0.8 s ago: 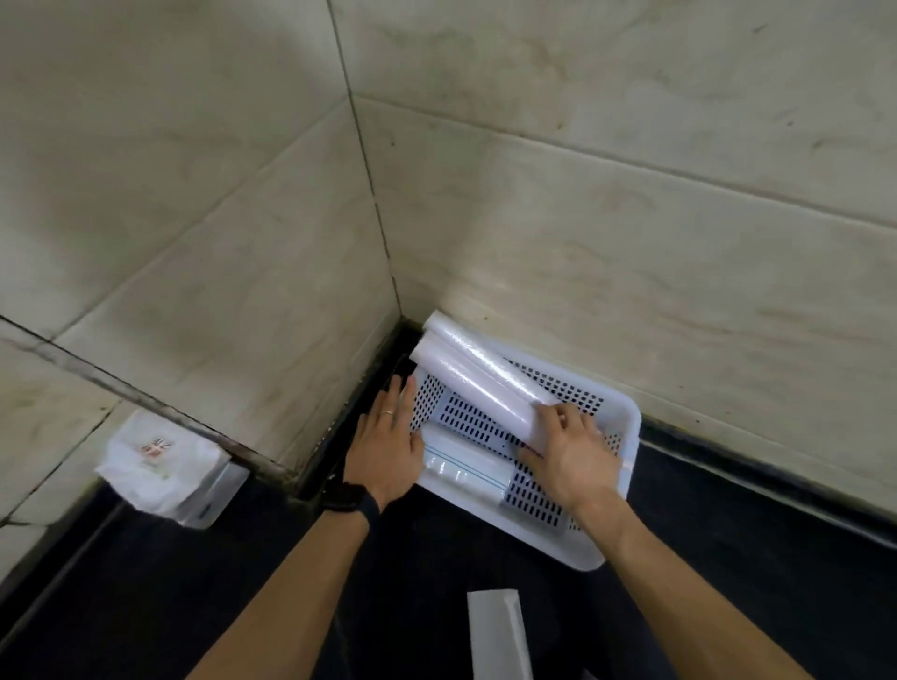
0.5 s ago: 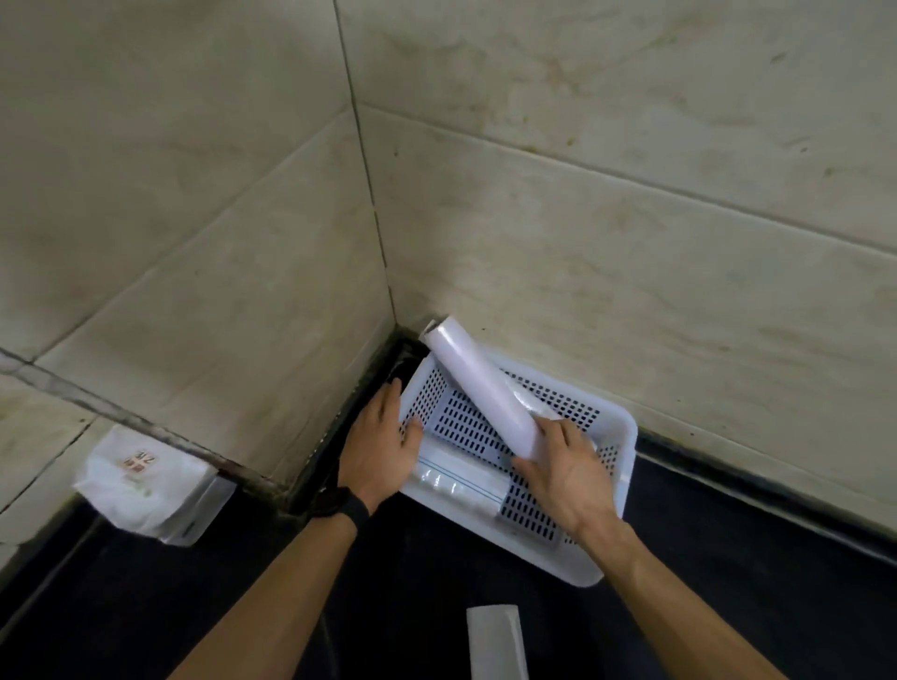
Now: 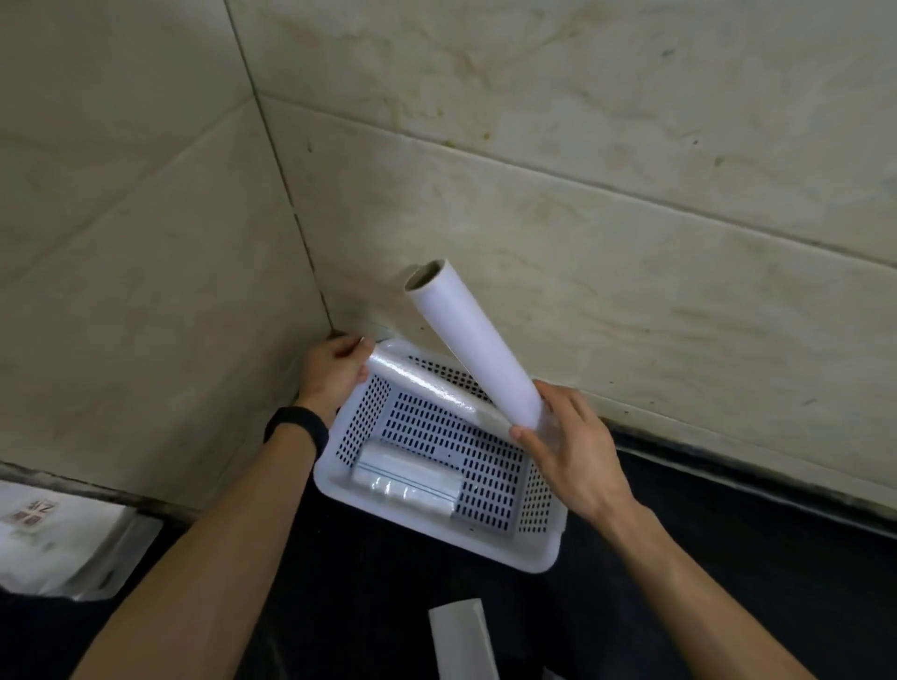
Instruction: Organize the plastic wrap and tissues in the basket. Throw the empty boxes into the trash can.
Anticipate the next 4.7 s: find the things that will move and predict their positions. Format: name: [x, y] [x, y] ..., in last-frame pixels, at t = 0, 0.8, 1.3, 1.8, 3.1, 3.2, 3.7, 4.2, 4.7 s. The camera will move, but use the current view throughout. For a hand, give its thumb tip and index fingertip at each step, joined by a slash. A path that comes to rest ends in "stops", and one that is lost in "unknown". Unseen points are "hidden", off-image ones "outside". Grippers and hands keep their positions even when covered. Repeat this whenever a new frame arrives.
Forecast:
pale lavender plastic wrap roll: [484, 351] [447, 379] [452, 387] [457, 389] [535, 486] [535, 486] hidden hidden hidden
shiny clear plastic wrap roll: [442, 393] [435, 413] [447, 421] [451, 424] [519, 518] [519, 518] hidden hidden hidden
long white and blue box: [464, 646] [464, 646] [464, 646] [464, 646] outside outside hidden hidden hidden
left hand: [371, 341]/[371, 340] [355, 363]/[355, 335] [356, 369]/[356, 341] [363, 358]/[370, 348] outside outside unknown
right hand: [515, 429]/[534, 382] [507, 463]/[539, 407] [530, 466]/[536, 403] [527, 472]/[542, 412] outside outside unknown

